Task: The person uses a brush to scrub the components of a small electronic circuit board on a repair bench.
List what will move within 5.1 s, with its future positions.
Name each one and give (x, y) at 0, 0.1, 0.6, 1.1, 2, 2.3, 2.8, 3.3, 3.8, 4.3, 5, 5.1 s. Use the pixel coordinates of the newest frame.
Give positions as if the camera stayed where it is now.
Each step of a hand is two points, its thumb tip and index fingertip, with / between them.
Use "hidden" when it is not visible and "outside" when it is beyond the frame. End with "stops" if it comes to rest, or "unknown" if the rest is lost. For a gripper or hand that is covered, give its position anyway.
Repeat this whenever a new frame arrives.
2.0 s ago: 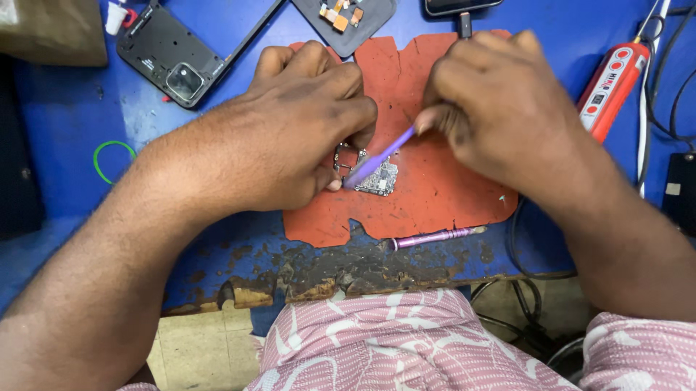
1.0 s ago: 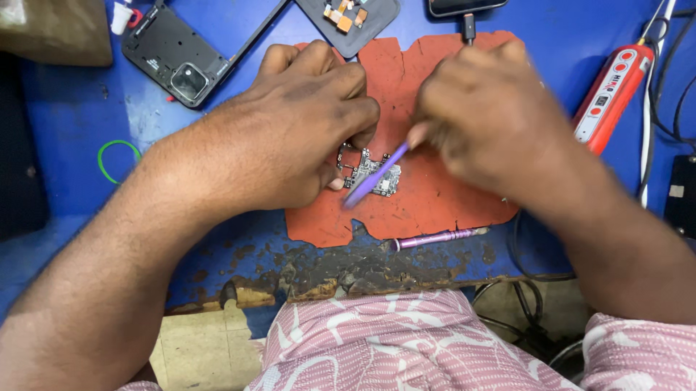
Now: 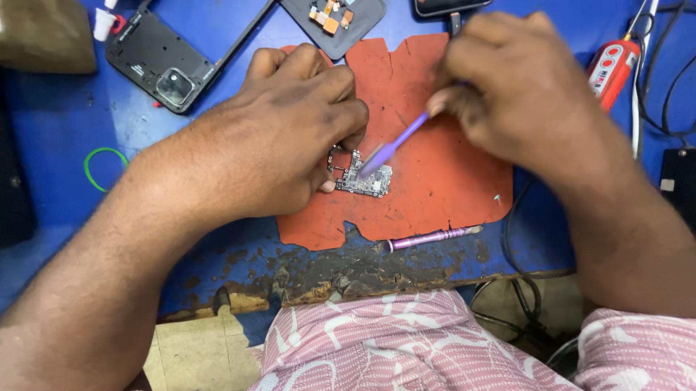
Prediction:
purple toothbrush: (401, 139) (394, 142) (395, 154) (383, 163) (391, 142) (396, 132) (377, 165) (381, 154) (400, 138) (386, 172) (400, 158) (417, 133)
right hand: (423, 111)/(442, 93) (416, 111)/(441, 101) (415, 125)/(439, 111) (418, 123)/(442, 111) (408, 112)/(430, 101) (424, 110)/(448, 97) (415, 131)/(440, 114) (414, 114)/(439, 106) (424, 114)/(449, 102) (425, 131)/(445, 118) (443, 118)/(454, 113) (442, 103)/(457, 96)

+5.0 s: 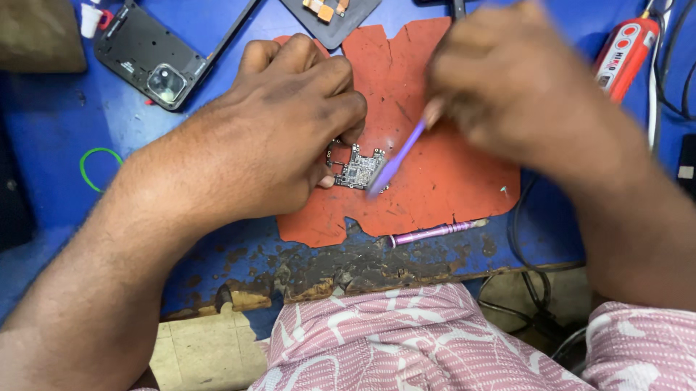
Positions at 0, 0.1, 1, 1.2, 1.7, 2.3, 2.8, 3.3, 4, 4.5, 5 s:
purple toothbrush: (403, 151) (421, 124) (411, 136) (384, 160) (389, 136) (389, 135) (379, 157) (383, 154) (374, 174) (401, 133) (397, 148)
right hand: (448, 109)/(461, 104) (447, 92)/(464, 85) (438, 100)/(449, 94) (436, 106)/(442, 106) (417, 105)/(439, 93) (413, 110)/(435, 104) (427, 116)/(431, 117) (437, 111)/(440, 114) (425, 127)/(429, 124) (427, 100)/(443, 88) (436, 109)/(439, 99)

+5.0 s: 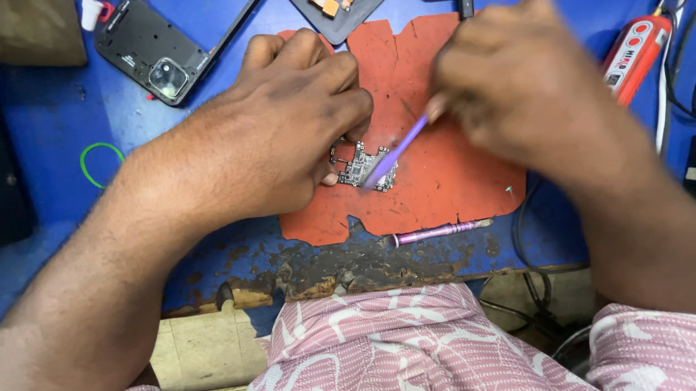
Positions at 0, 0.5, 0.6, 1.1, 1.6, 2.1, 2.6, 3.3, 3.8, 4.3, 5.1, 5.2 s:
purple toothbrush: (403, 146) (440, 96) (444, 89) (436, 130) (427, 134) (376, 185) (427, 138) (417, 136) (394, 148) (381, 154) (397, 133) (390, 140)
left hand: (334, 159)/(345, 139) (328, 173)/(341, 141) (327, 179)/(340, 145) (334, 169)/(346, 144) (326, 168)/(348, 141) (333, 191)/(358, 143) (336, 189)/(358, 139) (336, 196)/(358, 142) (332, 187)/(358, 144) (319, 176)/(358, 132) (329, 187)/(361, 133) (331, 185)/(359, 134)
right hand: (443, 107)/(447, 97) (496, 65)/(509, 59) (509, 58)/(520, 51) (468, 106)/(490, 79) (457, 115)/(481, 85) (402, 159)/(432, 124) (433, 115)/(481, 80) (435, 120)/(473, 86) (424, 133)/(473, 96) (422, 128)/(455, 105) (420, 122)/(460, 98) (416, 119)/(455, 94)

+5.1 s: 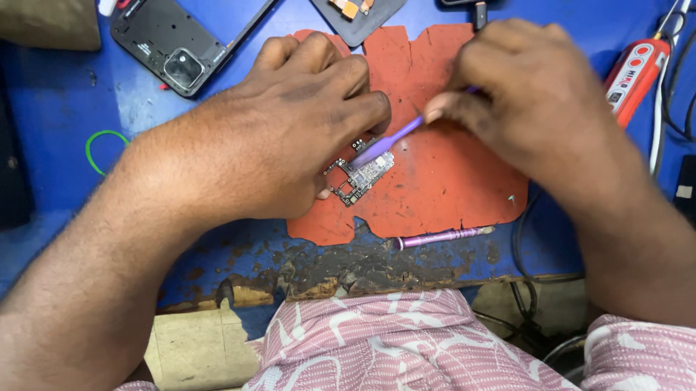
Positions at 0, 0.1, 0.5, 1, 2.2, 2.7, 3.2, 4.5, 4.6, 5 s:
purple toothbrush: (398, 135) (391, 141) (372, 162) (405, 126) (382, 151) (380, 149) (408, 139) (418, 135) (393, 152) (430, 134)
left hand: (329, 185)/(364, 132) (331, 184)/(361, 134) (313, 163)/(364, 125) (307, 161)/(358, 130) (318, 161)/(367, 126) (313, 152)/(364, 122) stops
right hand: (421, 125)/(461, 102) (418, 122)/(457, 98) (412, 136)/(446, 110) (425, 112)/(462, 86) (408, 136)/(448, 107) (431, 133)/(470, 112) (418, 124)/(460, 93) (426, 115)/(475, 87) (418, 130)/(459, 105) (464, 112)/(498, 85)

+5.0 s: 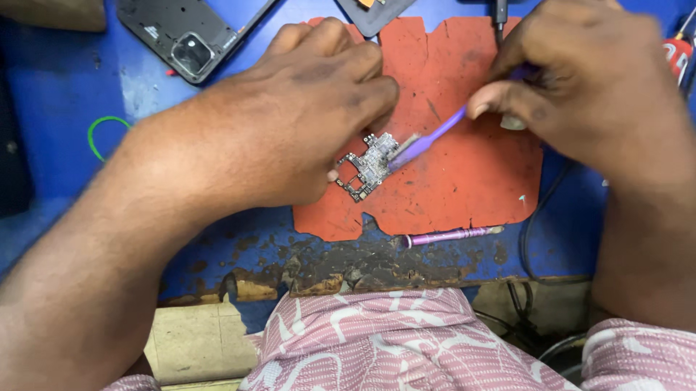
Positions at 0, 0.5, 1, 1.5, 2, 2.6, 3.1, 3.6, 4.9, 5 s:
purple toothbrush: (442, 129) (468, 84) (462, 130) (393, 162) (418, 137) (425, 131) (399, 163) (415, 143) (401, 174) (412, 163)
small phone circuit board: (369, 165) (376, 164) (395, 168) (392, 164) (393, 166) (394, 165) (393, 165) (391, 164) stops
left hand: (327, 147)/(363, 125) (339, 183)/(355, 125) (362, 168)/(400, 119) (354, 156)/(375, 123) (356, 150)/(374, 127) (358, 150)/(372, 127) (355, 159)/(370, 129) (356, 146)/(370, 125) (353, 145)/(366, 124) (348, 144)/(367, 125)
right hand: (477, 107)/(514, 80) (534, 58)/(546, 50) (473, 93)/(515, 72) (435, 135)/(477, 102) (435, 118)/(477, 86) (439, 115)/(478, 83) (438, 142)/(474, 110) (451, 122)/(495, 97) (446, 149)/(481, 112) (447, 141)/(482, 106)

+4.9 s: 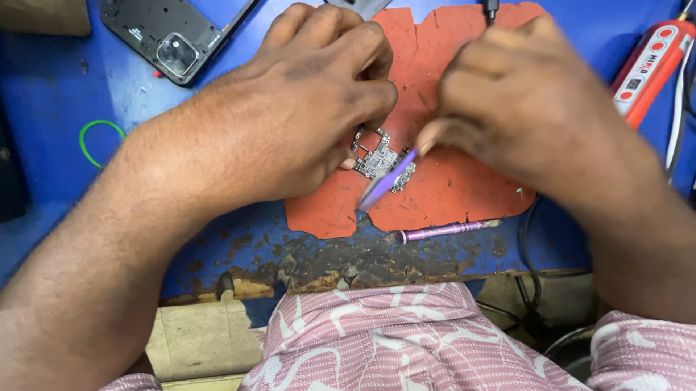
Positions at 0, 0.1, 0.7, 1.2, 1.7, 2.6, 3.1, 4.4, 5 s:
purple toothbrush: (396, 173) (406, 161) (411, 159) (420, 125) (398, 146) (388, 156) (416, 123) (405, 154) (411, 165)
right hand: (440, 146)/(475, 108) (440, 138)/(475, 102) (442, 131)/(477, 93) (451, 97)/(494, 79) (438, 125)/(475, 97) (433, 129)/(470, 97) (436, 111)/(475, 79) (434, 126)/(469, 96) (453, 134)/(488, 101)

